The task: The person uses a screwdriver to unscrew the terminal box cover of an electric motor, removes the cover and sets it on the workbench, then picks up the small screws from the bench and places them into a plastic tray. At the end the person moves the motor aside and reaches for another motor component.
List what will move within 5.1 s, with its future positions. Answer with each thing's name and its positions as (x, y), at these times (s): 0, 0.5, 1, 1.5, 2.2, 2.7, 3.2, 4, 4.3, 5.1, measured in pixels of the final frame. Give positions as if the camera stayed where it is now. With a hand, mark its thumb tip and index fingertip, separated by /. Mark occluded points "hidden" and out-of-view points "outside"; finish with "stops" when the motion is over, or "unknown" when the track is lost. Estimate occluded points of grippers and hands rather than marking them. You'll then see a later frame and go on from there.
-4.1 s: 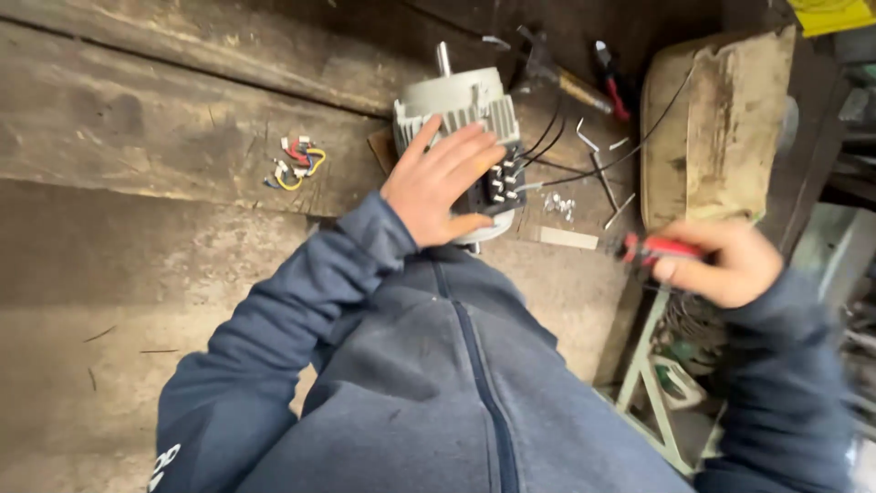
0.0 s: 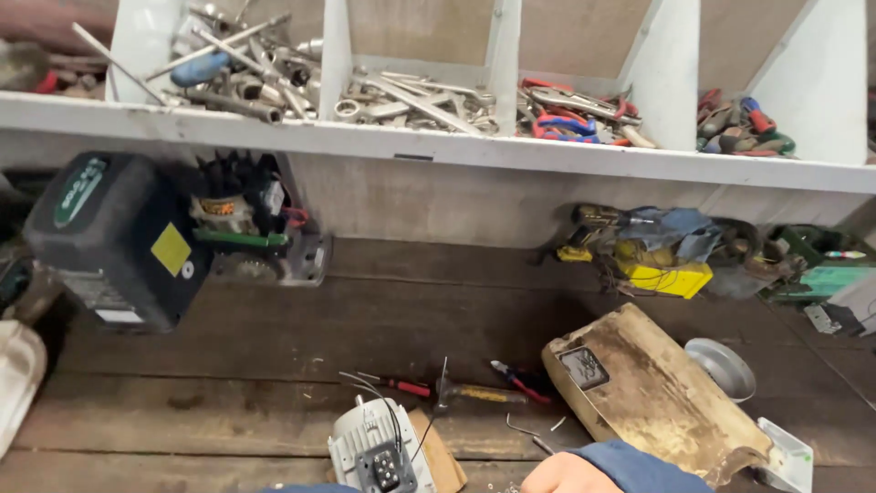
grey electric motor: (381, 452) (381, 452) (381, 452) (392, 442) (397, 441) (401, 444) (412, 442) (437, 436) (461, 417) (461, 417)

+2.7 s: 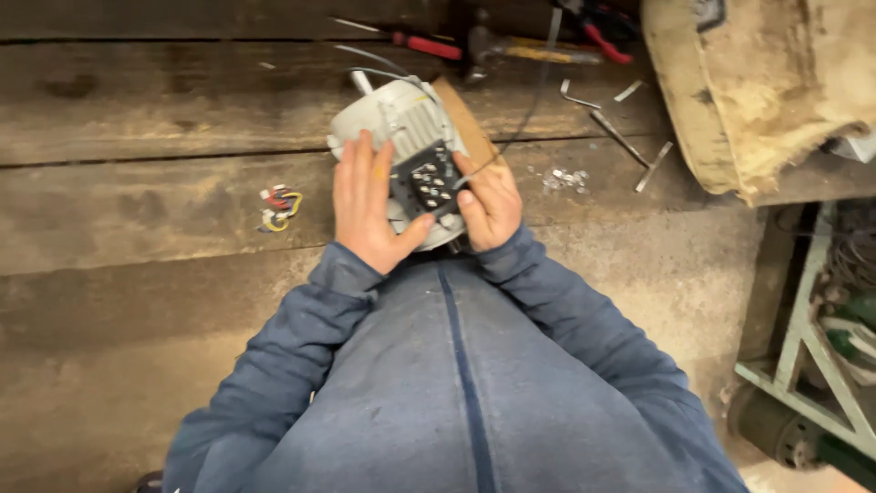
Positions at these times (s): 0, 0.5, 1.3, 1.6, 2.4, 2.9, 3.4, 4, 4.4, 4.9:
grey electric motor: (407, 162) (423, 163) (460, 158) (502, 144) stops
square grey terminal box cover: (708, 11) (708, 11) (708, 11) (708, 11) (708, 11) (710, 23) (673, 35) (735, 68) (732, 73) (739, 68)
left hand: (430, 219)/(384, 144) (422, 224)/(384, 153) (438, 215)/(407, 143) (438, 225)/(424, 154) (664, 236)/(677, 213) (727, 79)/outside (681, 82)/outside (746, 113)/(798, 27) (742, 112)/(760, 34) (753, 103)/(769, 31)
right hand: (460, 192)/(458, 158) (557, 265)/(549, 258) (658, 304)/(650, 305) (624, 277)/(621, 281) (531, 312)/(531, 305) (594, 305)/(589, 300) (621, 285)/(615, 281) (606, 280)/(600, 276) stops

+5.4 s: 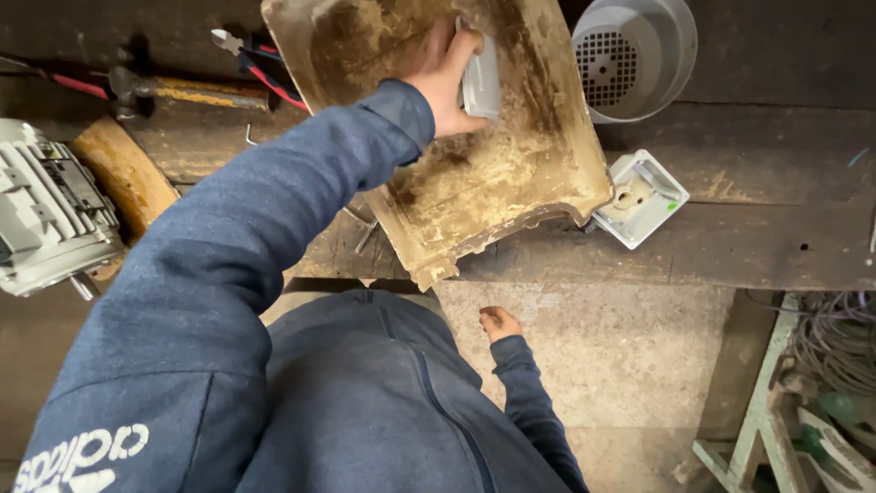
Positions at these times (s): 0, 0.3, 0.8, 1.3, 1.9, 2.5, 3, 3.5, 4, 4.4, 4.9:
square grey terminal box cover: (478, 73) (477, 59) (160, 215) (167, 237) (316, 241) (223, 240) (234, 215) (231, 193) (262, 187) (293, 176) (307, 167)
small metal shaft key: hidden hidden (426, 57) (426, 57) (426, 57) (426, 57) (426, 57) (426, 57) (443, 41) (436, 37) (336, 195)
left hand: (478, 125)/(478, 46) (480, 110)/(473, 22) (216, 265)/(133, 165) (146, 273)/(101, 205) (196, 238)/(182, 198) (197, 235)/(224, 232) (201, 199)/(236, 210) (193, 181)/(232, 175) (215, 186)/(259, 171) (244, 171)/(287, 154) (265, 167)/(307, 154)
right hand: (482, 313)/(481, 309) (480, 309)/(479, 304) (307, 309)/(311, 265) (240, 241)/(252, 229) (346, 244)/(356, 232) (251, 233)/(259, 219) (253, 226)/(268, 200) (412, 95)/(421, 51) (441, 52)/(436, 23) (428, 54)/(433, 28) (334, 124)/(329, 99)

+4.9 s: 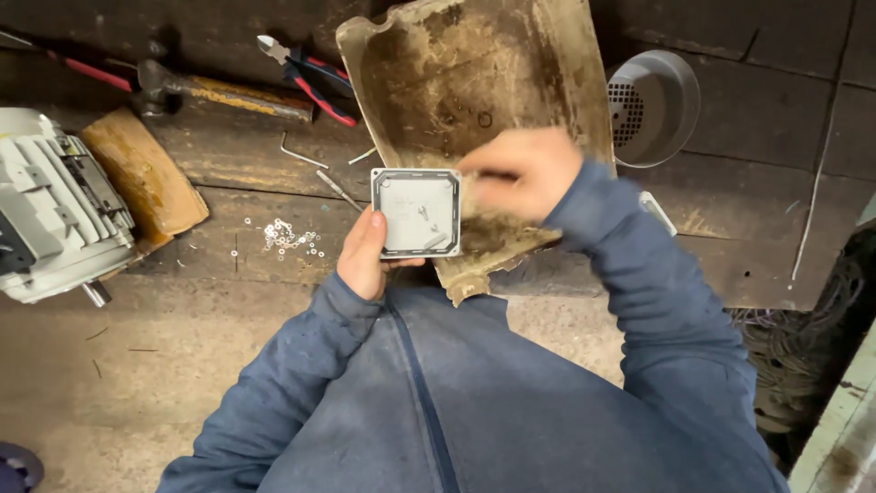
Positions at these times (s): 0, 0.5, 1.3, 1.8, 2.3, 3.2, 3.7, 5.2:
small dark ring: (485, 119) hidden hidden hidden hidden (491, 109) (375, 192) (377, 194)
right hand: (478, 187)/(471, 162) (498, 124)/(500, 100) (469, 115)/(468, 82) (465, 100)/(471, 85) (454, 178)/(453, 161) (489, 124)/(496, 109) (480, 116)/(484, 100) (484, 142)/(480, 129)

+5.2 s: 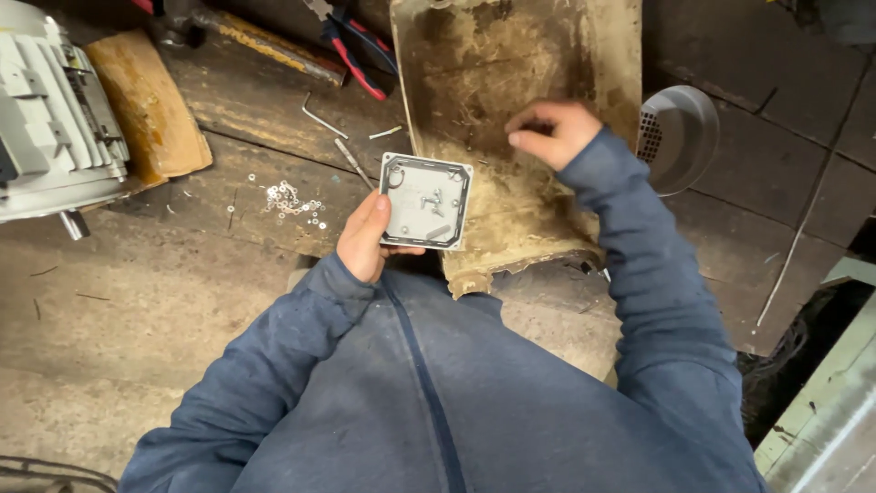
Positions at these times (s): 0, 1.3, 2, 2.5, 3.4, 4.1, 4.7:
right hand: (513, 141)/(509, 128) (490, 142)/(495, 123) (479, 145)/(484, 122) (483, 144)/(490, 111) (475, 140)/(478, 126) (497, 158)/(504, 135) (510, 144)/(518, 121)

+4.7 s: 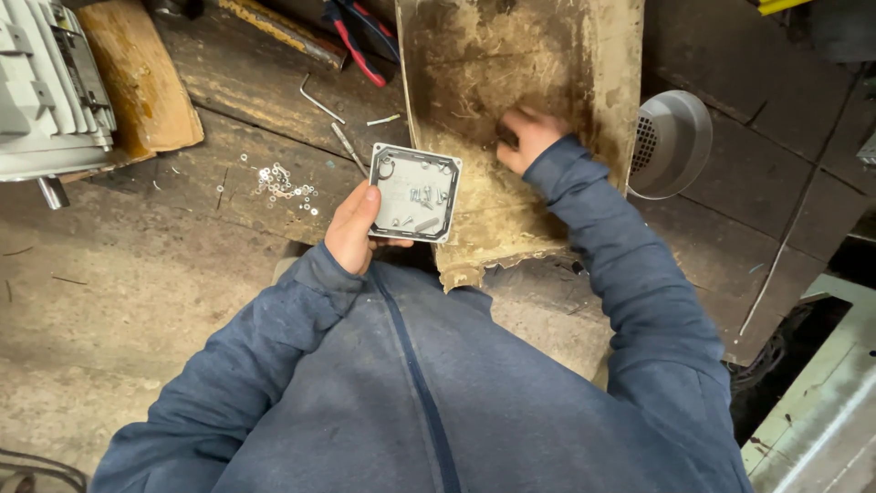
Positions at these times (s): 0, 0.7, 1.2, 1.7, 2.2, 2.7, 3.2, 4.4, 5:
square grey terminal box cover: (412, 193) (411, 195) (410, 194) (392, 195) (345, 203) (354, 126) (345, 123) (412, 119) (412, 119)
dirty beige plastic tray: (519, 120) (519, 120) (519, 120) (519, 120) (519, 120) (519, 120) (519, 120) (683, 317) (439, 416)
small dark ring: (385, 167) (384, 169) (382, 169) (366, 172) (325, 174) (338, 97) (341, 104) hidden hidden
left hand: (370, 187)/(400, 176) (370, 188)/(400, 180) (368, 188)/(399, 182) (352, 192)/(382, 183) (307, 194)/(335, 187) (317, 143)/(319, 120) (316, 135)/(309, 121) (393, 211)/(401, 202) (473, 336)/(474, 331)
right hand: (497, 145)/(505, 124) (485, 155)/(490, 131) (481, 148)/(492, 129) (428, 176)/(429, 153) (383, 187)/(386, 169) (387, 114)/(395, 101) (377, 107)/(381, 95) (524, 340)/(541, 332) (378, 474)/(385, 446)

